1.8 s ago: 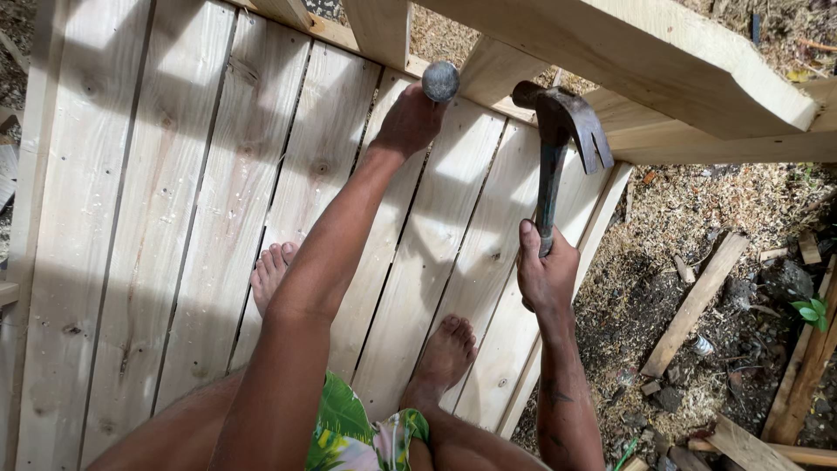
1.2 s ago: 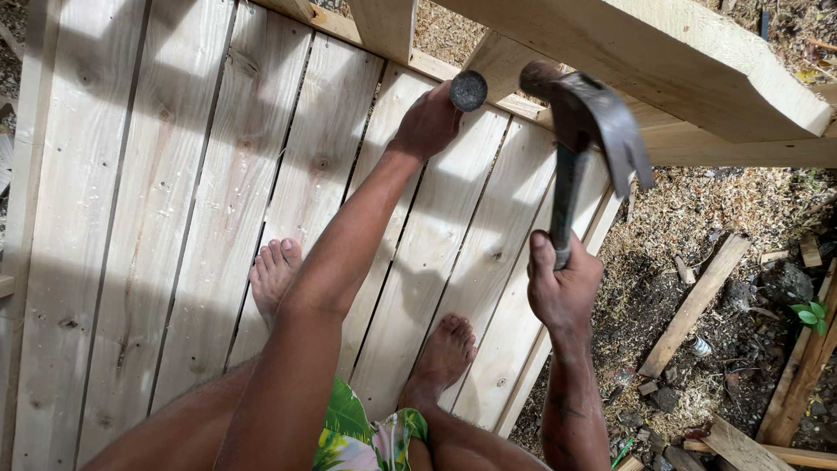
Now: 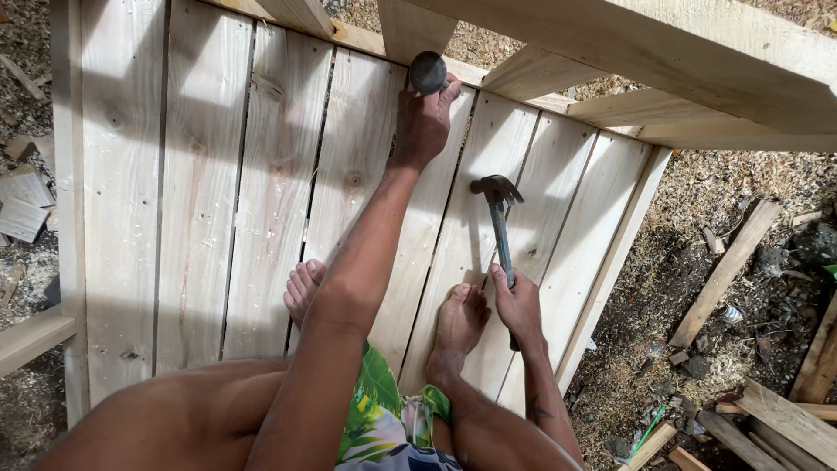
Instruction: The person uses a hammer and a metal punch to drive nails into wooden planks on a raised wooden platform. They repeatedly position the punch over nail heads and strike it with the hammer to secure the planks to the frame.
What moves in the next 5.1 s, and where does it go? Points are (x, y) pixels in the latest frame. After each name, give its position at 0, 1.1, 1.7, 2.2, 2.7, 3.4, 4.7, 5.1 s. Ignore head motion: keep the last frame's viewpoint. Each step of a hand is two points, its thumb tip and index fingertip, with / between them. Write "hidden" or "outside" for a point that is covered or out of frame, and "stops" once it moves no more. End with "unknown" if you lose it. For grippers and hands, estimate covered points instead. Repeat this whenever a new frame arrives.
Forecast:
claw hammer with blue-green handle: (500, 233) (562, 187) (546, 142) (554, 160) (735, 273) (528, 229) (563, 192) (540, 175)
metal punch with round flat head: (426, 73) (475, 93) (485, 80) (448, 67) (481, 92) (401, 89) (454, 95) (410, 88)
left hand: (454, 83)/(453, 81) (458, 105)/(462, 91) (463, 101)/(470, 82) (464, 93)/(459, 92) (468, 106)/(462, 101) (433, 91)/(432, 84) (443, 107)/(444, 93) (433, 83)/(424, 71)
right hand: (494, 262)/(498, 287) (521, 249)/(517, 259) (517, 212)/(518, 240) (534, 236)/(538, 259) (568, 279)/(553, 291) (521, 253)/(523, 278) (504, 204)/(505, 224) (525, 230)/(524, 242)

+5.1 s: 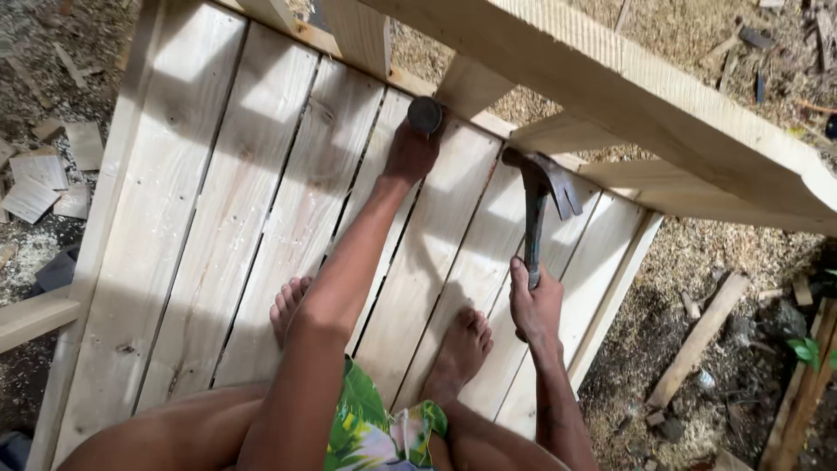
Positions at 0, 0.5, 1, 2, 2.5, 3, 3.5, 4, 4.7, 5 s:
claw hammer with blue-green handle: (536, 207) (522, 219) (474, 155) (485, 236) (496, 212) (479, 170) (529, 164) (519, 188) (541, 155) (518, 166)
metal punch with round flat head: (424, 115) (438, 110) (453, 115) (426, 118) (448, 129) (447, 124) (440, 103) (441, 125) (402, 92) (422, 100)
left hand: (446, 113)/(438, 101) (449, 122)/(445, 117) (443, 130)/(445, 120) (446, 118)/(446, 114) (441, 136)/(440, 142) (443, 140)/(439, 145) (446, 126)/(443, 135) (439, 136)/(437, 138) (425, 107)/(428, 110) (430, 113)/(426, 128)
right hand: (518, 256)/(516, 269) (511, 263)/(513, 288) (482, 217)/(483, 240) (481, 269)/(485, 289) (486, 260)/(495, 282) (483, 238)/(495, 253) (508, 237)/(509, 249) (506, 253)/(506, 264) (512, 229)/(510, 249) (499, 229)/(501, 250)

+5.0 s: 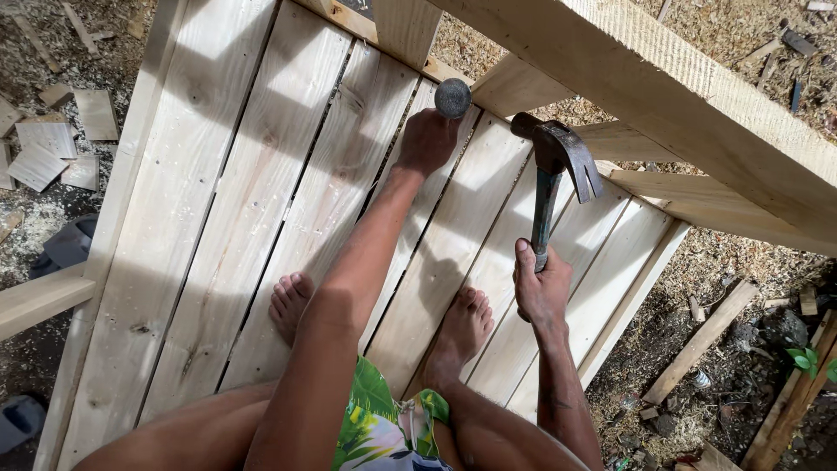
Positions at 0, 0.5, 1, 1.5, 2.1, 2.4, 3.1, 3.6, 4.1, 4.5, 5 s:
claw hammer with blue-green handle: (549, 181) (518, 229) (557, 191) (528, 232) (518, 224) (508, 236) (516, 184) (482, 141) (523, 148) (512, 171) (671, 245)
metal punch with round flat head: (452, 98) (469, 125) (430, 108) (462, 116) (394, 90) (403, 83) (446, 93) (440, 100) (422, 81) (406, 90) (443, 100)
left hand: (460, 114)/(452, 127) (458, 130)/(469, 112) (457, 110)/(457, 103) (454, 129)/(452, 133) (422, 87)/(425, 84) (431, 88)/(430, 85) (437, 109)/(430, 114) (434, 112)/(433, 116) (424, 99)/(420, 120) (422, 96)/(424, 96) (428, 113)/(427, 119)
right hand: (522, 242)/(521, 262) (494, 246)/(499, 256) (523, 250)/(522, 268) (507, 249)/(502, 253) (507, 253)/(504, 278) (498, 265)/(495, 288) (500, 252)/(500, 269) (488, 225)/(496, 245) (498, 231)/(498, 247) (495, 229)/(496, 254) (533, 287)/(522, 274)

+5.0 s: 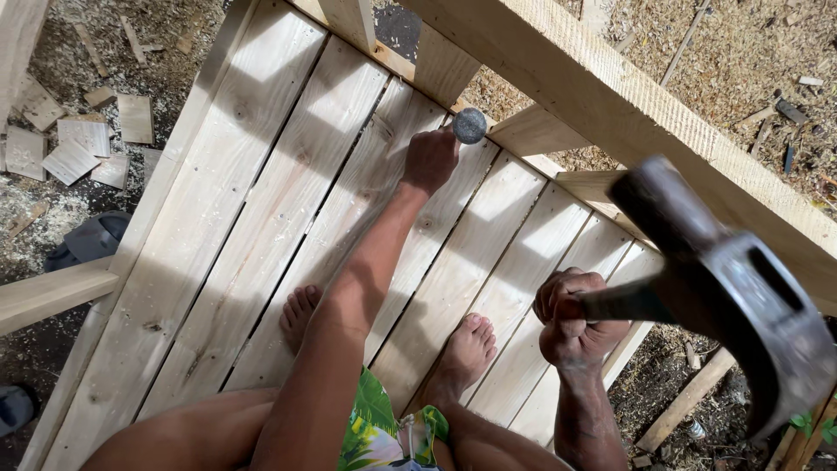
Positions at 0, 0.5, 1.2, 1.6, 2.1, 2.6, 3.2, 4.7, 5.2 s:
claw hammer with blue-green handle: (700, 290) (521, 214) (524, 265) (534, 259) (513, 187) (474, 153) (492, 170) (510, 159) (499, 156)
metal punch with round flat head: (468, 127) (432, 122) (411, 102) (426, 110) (437, 113) (451, 124) (455, 127) (434, 129) (430, 120)
left hand: (453, 138)/(450, 143) (447, 128)/(444, 127) (438, 108)/(439, 105) (451, 116)/(449, 110) (451, 123)/(448, 132) (447, 136)/(450, 136) (449, 136)/(450, 138) (442, 132)/(436, 135) (440, 133)/(437, 141)
right hand: (563, 319)/(548, 304) (507, 258)/(508, 279) (513, 290)/(510, 312) (523, 284)/(519, 310) (508, 240)/(517, 267) (484, 209)/(499, 231) (497, 218)/(509, 236) (510, 210)/(518, 228) (503, 214)/(512, 240)

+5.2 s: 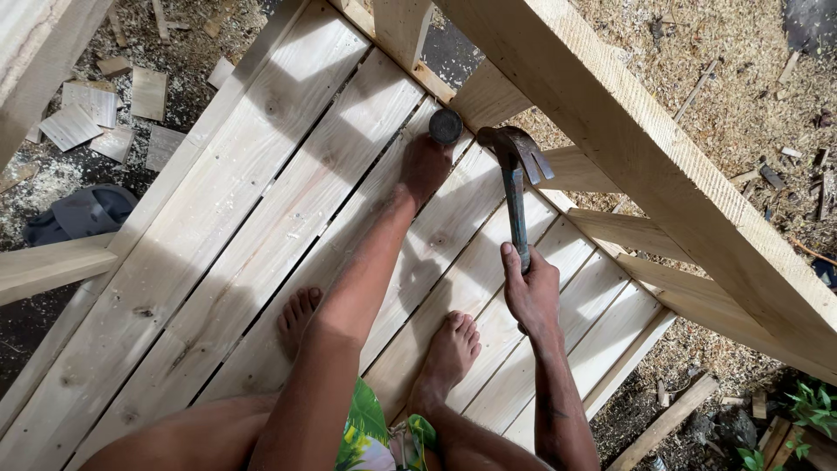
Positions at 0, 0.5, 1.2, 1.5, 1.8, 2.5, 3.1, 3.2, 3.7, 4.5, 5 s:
claw hammer with blue-green handle: (514, 187) (466, 213) (449, 283) (432, 288) (441, 283) (486, 273) (496, 268) (495, 271) (503, 237) (496, 154) (490, 152)
metal punch with round flat head: (445, 127) (431, 164) (355, 201) (308, 170) (324, 177) (376, 139) (418, 104) (422, 105) (433, 98) (456, 102) (461, 118)
left hand: (453, 142)/(447, 149) (451, 152)/(459, 142) (373, 192)/(382, 194) (311, 169)/(331, 167) (330, 174)/(349, 176) (402, 140)/(400, 130) (445, 110)/(441, 110) (448, 107)/(442, 106) (456, 110)/(452, 111) (452, 123)/(457, 125) (455, 130)/(451, 137)
right hand: (507, 246)/(510, 272) (471, 251)/(479, 269) (436, 308)/(434, 329) (419, 321)/(423, 340) (427, 316)/(429, 338) (483, 313)/(487, 317) (494, 308)/(497, 315) (493, 307)/(500, 324) (494, 284)/(501, 303) (495, 217)/(509, 238) (497, 217)/(502, 228)

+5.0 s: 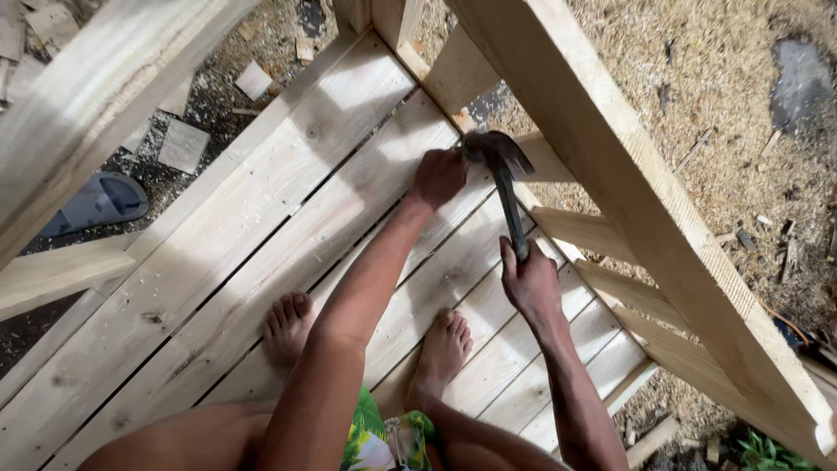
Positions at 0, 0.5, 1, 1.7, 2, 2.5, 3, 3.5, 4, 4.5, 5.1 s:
claw hammer with blue-green handle: (505, 187) (548, 184) (504, 183) (518, 188) (539, 164) (691, 294) (550, 214) (535, 207) (629, 242) (513, 210) (482, 237)
metal punch with round flat head: (471, 147) (460, 130) (472, 136) (472, 137) (464, 108) (479, 143) (448, 131) (456, 133) (469, 140) (455, 121) (433, 109)
left hand: (464, 157)/(459, 163) (462, 145)/(459, 150) (463, 154)/(461, 161) (459, 149)/(455, 154) (462, 132)/(459, 154) (466, 153)/(464, 158) (458, 146)/(455, 148) (463, 151)/(456, 162) (461, 156)/(457, 165) (455, 145)/(453, 151) (448, 122)/(444, 119)
right hand: (508, 251)/(511, 261) (524, 256)/(531, 271) (503, 241)/(511, 261) (508, 245)/(517, 254) (518, 244)/(526, 270) (549, 298)/(542, 296) (522, 275)/(527, 294) (519, 268)/(524, 290) (550, 304)/(545, 300) (498, 268)/(507, 284) (476, 269)/(482, 291)

